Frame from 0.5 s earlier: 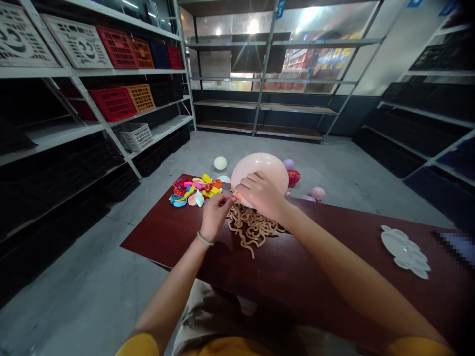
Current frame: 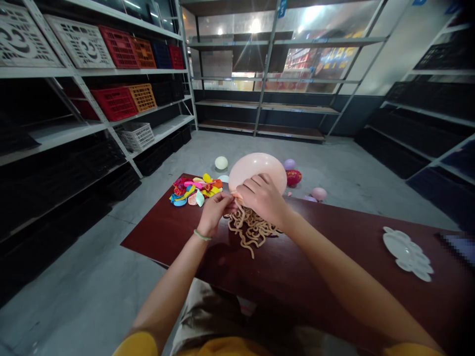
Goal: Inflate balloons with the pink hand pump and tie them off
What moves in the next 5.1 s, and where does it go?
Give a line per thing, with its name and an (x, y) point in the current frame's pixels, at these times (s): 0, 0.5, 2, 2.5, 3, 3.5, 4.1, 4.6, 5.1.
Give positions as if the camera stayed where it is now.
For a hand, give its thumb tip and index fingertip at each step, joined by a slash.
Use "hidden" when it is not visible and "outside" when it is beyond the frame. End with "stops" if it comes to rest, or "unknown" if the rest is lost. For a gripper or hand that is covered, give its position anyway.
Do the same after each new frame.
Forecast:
inflated pale pink balloon: (258, 177) (253, 175) (262, 184) (254, 192) (255, 191) (267, 190) (262, 190) (261, 191) (256, 193)
short tan cord piece: (235, 199) (241, 198) (254, 198) (248, 196) (250, 205) (250, 206) (251, 202) (244, 196) (242, 209)
left hand: (235, 196)/(232, 200) (236, 195)/(232, 198) (244, 203)/(244, 197) (245, 205)/(245, 205) (252, 207)/(246, 218) (255, 210)/(248, 223) (251, 198)/(251, 215) (244, 195)/(241, 202) (242, 205)/(239, 207)
right hand: (242, 193)/(239, 194) (254, 204)/(246, 205) (271, 196)/(268, 204) (263, 189)/(254, 195) (255, 191)/(261, 201) (244, 194)/(250, 201) (269, 188)/(259, 189) (278, 201)/(270, 206) (257, 194)/(251, 197)

